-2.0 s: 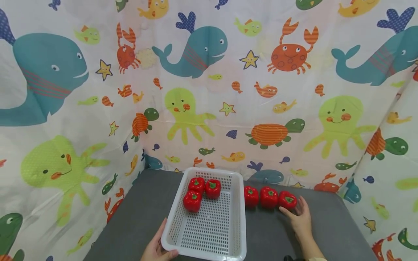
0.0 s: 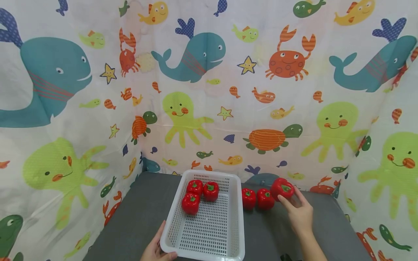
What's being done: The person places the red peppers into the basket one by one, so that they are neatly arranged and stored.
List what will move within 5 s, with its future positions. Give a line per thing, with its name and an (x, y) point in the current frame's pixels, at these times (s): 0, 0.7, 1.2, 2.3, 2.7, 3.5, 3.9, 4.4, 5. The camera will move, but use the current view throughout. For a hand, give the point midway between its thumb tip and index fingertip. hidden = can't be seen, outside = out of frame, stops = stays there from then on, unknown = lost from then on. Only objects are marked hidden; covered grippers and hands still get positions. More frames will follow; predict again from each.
red bell pepper: (282, 190) (261, 186) (239, 191) (222, 188) (213, 192) (209, 202) (209, 204) stops
right hand: (288, 188) (266, 185) (245, 189) (226, 185) (218, 188) (213, 198) (213, 202) (213, 204) (216, 197)

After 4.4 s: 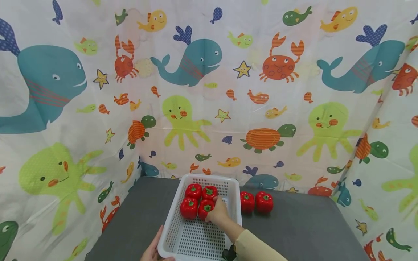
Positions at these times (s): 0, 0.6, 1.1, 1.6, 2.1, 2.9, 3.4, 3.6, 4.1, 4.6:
right hand: (211, 208) (213, 200) (221, 189) (234, 181) (258, 185) (271, 192) (266, 197) (264, 198) (268, 198) (272, 193)

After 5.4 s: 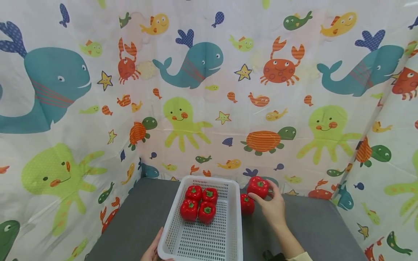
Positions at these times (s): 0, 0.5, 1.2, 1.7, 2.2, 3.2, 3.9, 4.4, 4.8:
red bell pepper: (258, 188) (243, 192) (226, 207) (209, 220) (196, 226) (185, 227) stops
right hand: (259, 184) (245, 189) (227, 204) (209, 216) (197, 223) (189, 229) (190, 227) (193, 227) (200, 225)

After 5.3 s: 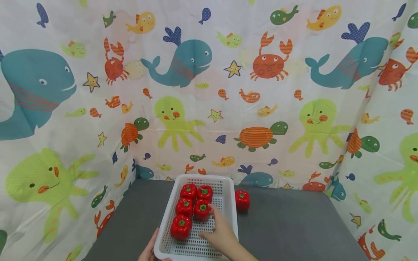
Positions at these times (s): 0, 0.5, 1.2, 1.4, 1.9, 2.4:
right hand: (204, 216) (217, 202) (241, 190) (246, 189) (249, 193) (245, 197)

